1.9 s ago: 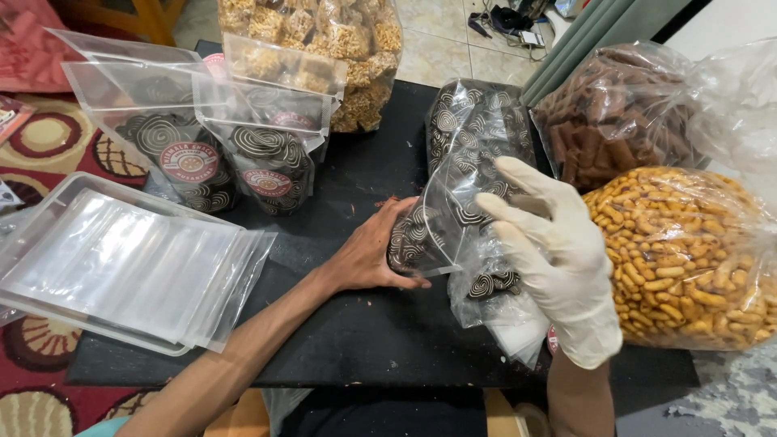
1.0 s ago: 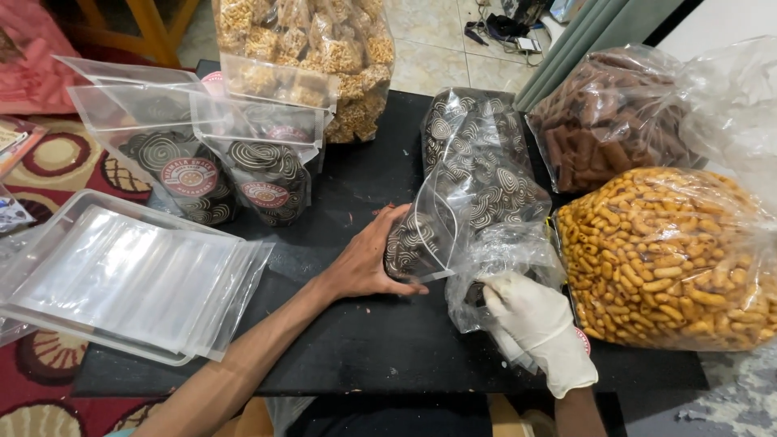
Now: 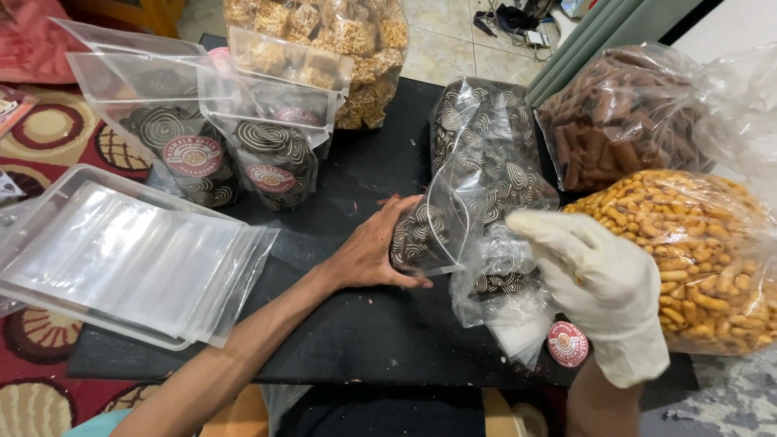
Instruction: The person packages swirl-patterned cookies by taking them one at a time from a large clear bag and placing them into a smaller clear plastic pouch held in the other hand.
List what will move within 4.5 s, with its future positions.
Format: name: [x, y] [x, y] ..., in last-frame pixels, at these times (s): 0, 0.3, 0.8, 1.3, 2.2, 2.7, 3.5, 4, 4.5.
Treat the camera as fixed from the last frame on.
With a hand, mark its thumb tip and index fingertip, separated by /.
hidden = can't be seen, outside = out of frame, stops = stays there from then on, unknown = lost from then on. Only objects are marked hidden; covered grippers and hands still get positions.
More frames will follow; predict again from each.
small clear zip pouch of swirl cookies: [433, 226] [431, 227] [433, 226] [435, 226] [434, 226] [432, 227] [430, 227] [427, 212] [430, 196]
dark swirl-patterned cookie: hidden hidden [485, 287] [510, 213] hidden hidden hidden hidden hidden
left hand: [427, 289]/[421, 199] [425, 292]/[421, 197] [425, 293]/[421, 198] [426, 293]/[421, 198] [426, 294]/[421, 198] [425, 293]/[420, 198] [423, 291]/[422, 196] [407, 225]/[401, 173] [425, 256]/[408, 176]
right hand: [528, 244]/[512, 230] [487, 300]/[479, 266] [485, 292]/[494, 283] [524, 227]/[527, 209] [478, 291]/[482, 268] [515, 300]/[503, 278] [478, 223]/[458, 212] [468, 197]/[463, 178] [481, 175]/[475, 168]

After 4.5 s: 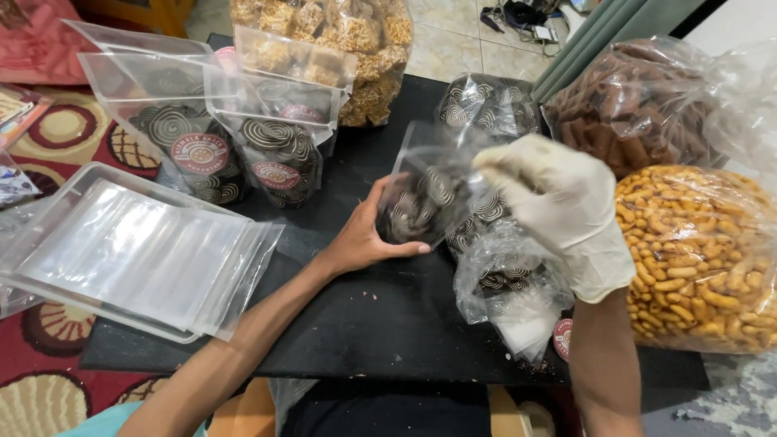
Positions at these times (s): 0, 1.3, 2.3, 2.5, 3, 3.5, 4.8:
small clear zip pouch of swirl cookies: [430, 192] [424, 213] [429, 191] [430, 193] [421, 200] [427, 200] [429, 200]
left hand: [426, 252]/[409, 172] [425, 261]/[408, 179] [429, 260]/[408, 169] [427, 257]/[402, 167] [425, 252]/[402, 169] [404, 227]/[403, 170] [421, 250]/[412, 191]
right hand: [481, 170]/[474, 164] [471, 196]/[460, 190] [496, 184]/[454, 177] [517, 194]/[464, 183] [448, 198]/[455, 190] [538, 256]/[520, 261] [493, 281]/[507, 278]

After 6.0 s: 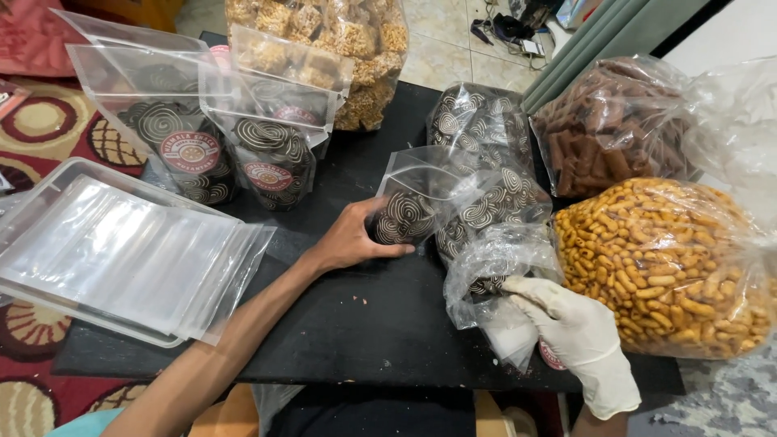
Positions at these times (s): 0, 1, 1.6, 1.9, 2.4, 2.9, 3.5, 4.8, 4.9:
right hand: [516, 303]/[506, 286] [525, 198]/[518, 174] [471, 291]/[498, 298] [504, 294]/[487, 274] [525, 271]/[526, 254] [459, 172]/[449, 157] [579, 243]/[593, 209] [479, 284]/[486, 283] [484, 288]/[489, 279]

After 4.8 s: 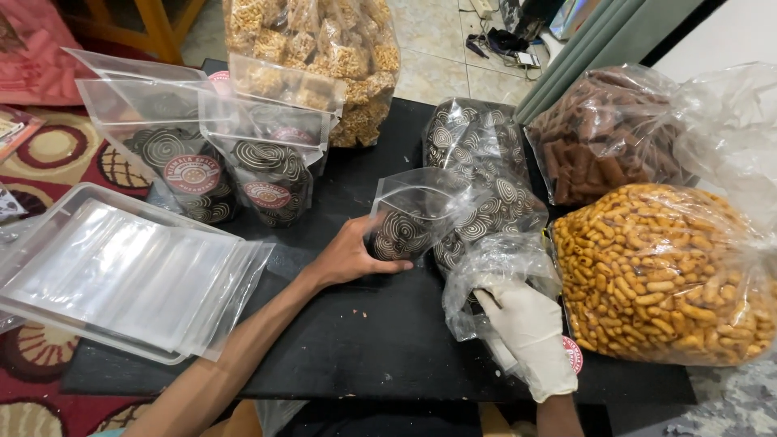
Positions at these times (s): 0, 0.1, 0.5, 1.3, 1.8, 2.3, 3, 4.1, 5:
dark swirl-patterned cookie: hidden hidden hidden hidden [446, 187] [428, 192] hidden hidden hidden
right hand: [479, 294]/[486, 293] [483, 298]/[488, 289] [486, 299]/[486, 284] [525, 308]/[522, 285] [466, 181]/[457, 169] [431, 187]/[422, 167] [494, 311]/[483, 284] [505, 321]/[498, 295] [452, 197]/[450, 198]

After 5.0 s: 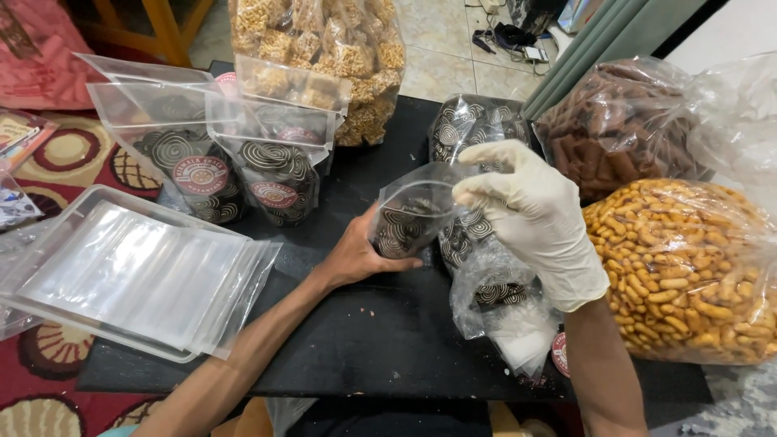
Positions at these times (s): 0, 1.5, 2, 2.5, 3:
left hand: [417, 267]/[409, 206] [417, 290]/[422, 191] [416, 282]/[425, 211] [405, 279]/[419, 220] [394, 265]/[411, 192]
right hand: [458, 193]/[456, 195] [433, 229]/[444, 212] [433, 221]/[432, 207] [512, 320]/[502, 308] [485, 298]/[481, 286]

